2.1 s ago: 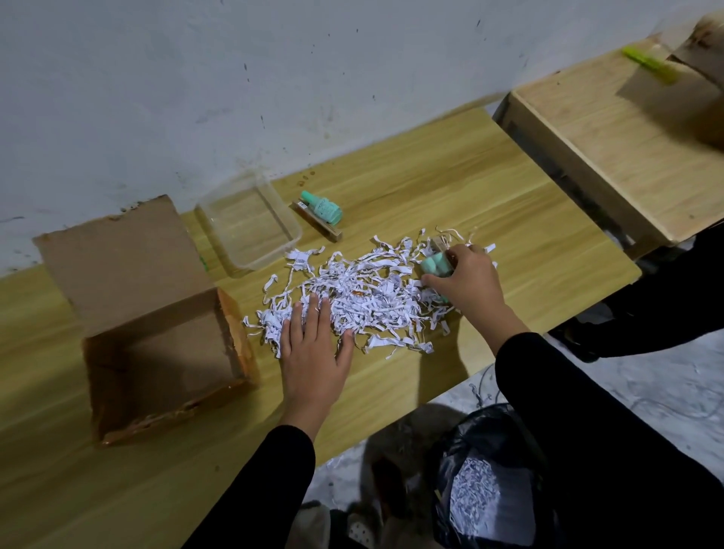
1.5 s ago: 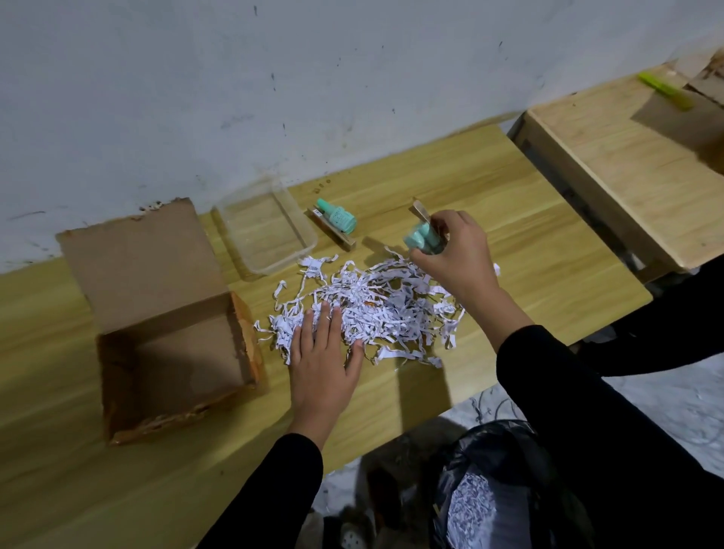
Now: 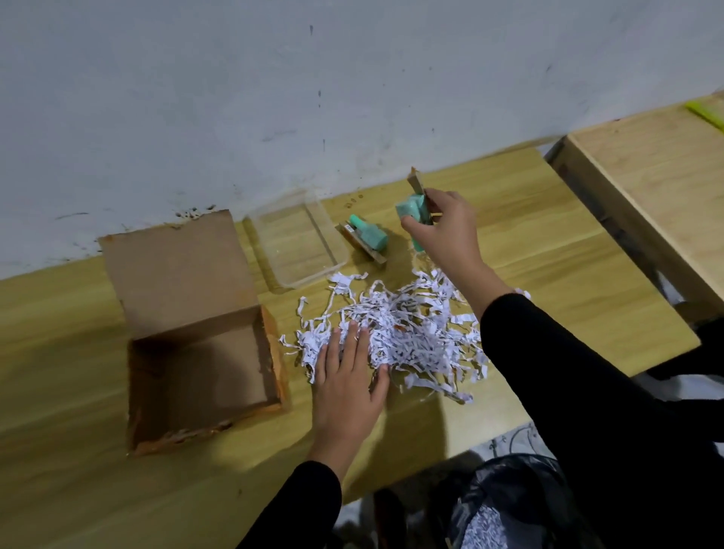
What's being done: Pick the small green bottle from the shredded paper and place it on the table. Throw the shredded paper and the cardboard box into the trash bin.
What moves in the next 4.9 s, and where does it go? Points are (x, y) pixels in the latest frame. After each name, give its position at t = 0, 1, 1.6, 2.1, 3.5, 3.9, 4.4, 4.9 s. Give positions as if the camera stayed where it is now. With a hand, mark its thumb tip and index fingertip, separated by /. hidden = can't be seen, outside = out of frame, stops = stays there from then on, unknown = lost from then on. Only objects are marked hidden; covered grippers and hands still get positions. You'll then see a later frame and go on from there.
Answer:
green twin-bottle bundle with cardboard strip: (415, 212) (399, 227) stops
pile of white shredded paper: (402, 328) (402, 328) (402, 328) (400, 338) (408, 332) (572, 339) outside outside
left hand: (383, 364)/(363, 332) (384, 363)/(363, 331) (383, 362)/(362, 330) (382, 366)/(365, 331) (389, 332)/(389, 305) (571, 358)/(572, 332) outside outside
right hand: (406, 215)/(416, 200) (418, 248)/(424, 239) (434, 273)/(424, 274) (426, 309)/(421, 301) (434, 346)/(433, 330) (624, 393)/(623, 384) outside outside

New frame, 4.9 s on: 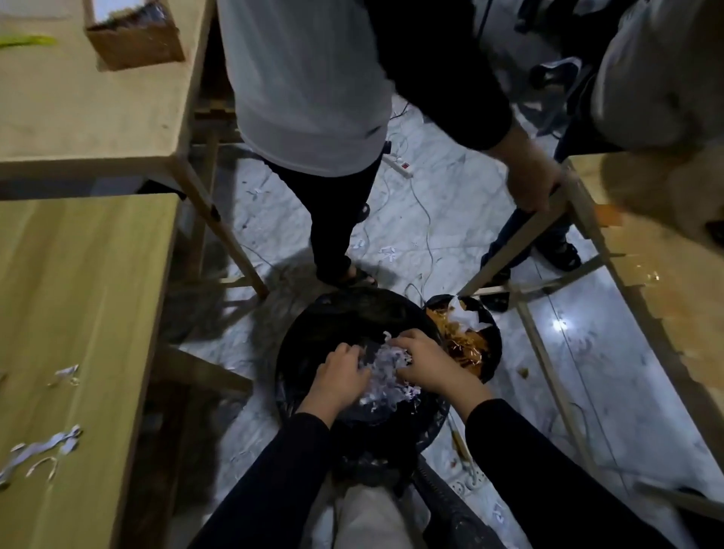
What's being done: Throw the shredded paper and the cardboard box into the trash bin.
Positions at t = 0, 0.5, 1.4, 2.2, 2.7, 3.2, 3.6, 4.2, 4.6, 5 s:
pile of white shredded paper: (387, 375) (378, 384) (363, 399) stops
small bunch of white paper scraps: (45, 444) (45, 444) (74, 436) (12, 450) (6, 462) (160, 443) (329, 348) hidden hidden hidden
left hand: (369, 365)/(361, 350) (313, 350)/(306, 335) outside outside outside outside (63, 458)/(17, 454) outside outside outside
right hand: (392, 368)/(386, 341) (344, 340)/(341, 303) outside outside outside (84, 470)/(87, 470) (314, 368)/(307, 348) (147, 374)/(130, 331) outside outside

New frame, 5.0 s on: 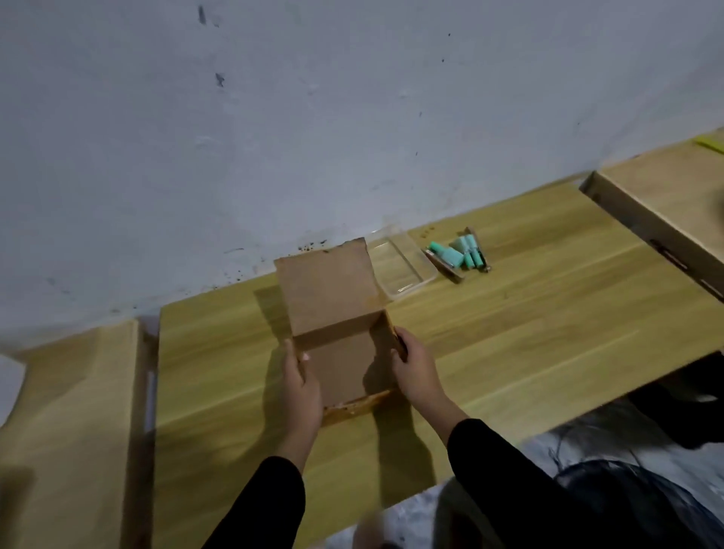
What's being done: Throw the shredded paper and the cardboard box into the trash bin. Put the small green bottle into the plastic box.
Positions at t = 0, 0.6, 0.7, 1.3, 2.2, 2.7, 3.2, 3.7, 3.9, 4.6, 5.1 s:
green twin-bottle bundle with cardboard strip: (471, 251) (471, 251) (471, 251) (471, 251) (471, 251) (471, 251) (471, 251) (463, 235) (463, 237) (457, 235) (395, 245)
small green bottle with cardboard strip: (447, 257) (447, 257) (447, 257) (447, 257) (447, 257) (447, 257) (447, 257) (448, 249) (449, 250) (447, 243) (389, 259)
open brown cardboard box: (340, 337) (689, 393) outside outside outside hidden hidden hidden hidden hidden hidden
left hand: (306, 352)/(289, 335) (628, 374)/(626, 341) (698, 419)/(699, 385) (705, 529)/(709, 504) (696, 410)/(682, 387) (399, 261)/(384, 251) (376, 267)/(356, 259) (378, 264)/(362, 250) stops
right hand: (395, 350)/(386, 332) outside outside outside outside (509, 288)/(522, 265) (433, 264)/(468, 225) (438, 254)/(459, 226) (439, 256)/(459, 229) (436, 252)/(454, 224) (385, 266)/(389, 242)

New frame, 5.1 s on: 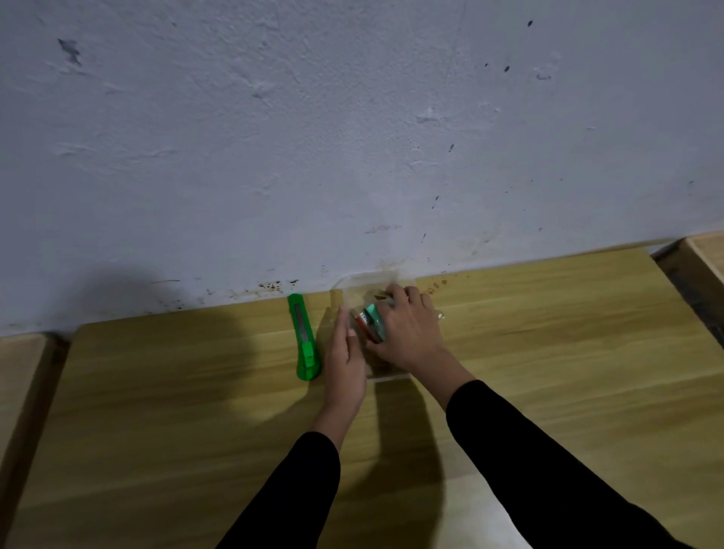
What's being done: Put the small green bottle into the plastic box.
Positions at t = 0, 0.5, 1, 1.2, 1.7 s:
right hand: (365, 336)/(379, 298) (370, 336)/(378, 285) (363, 336)/(387, 284) stops

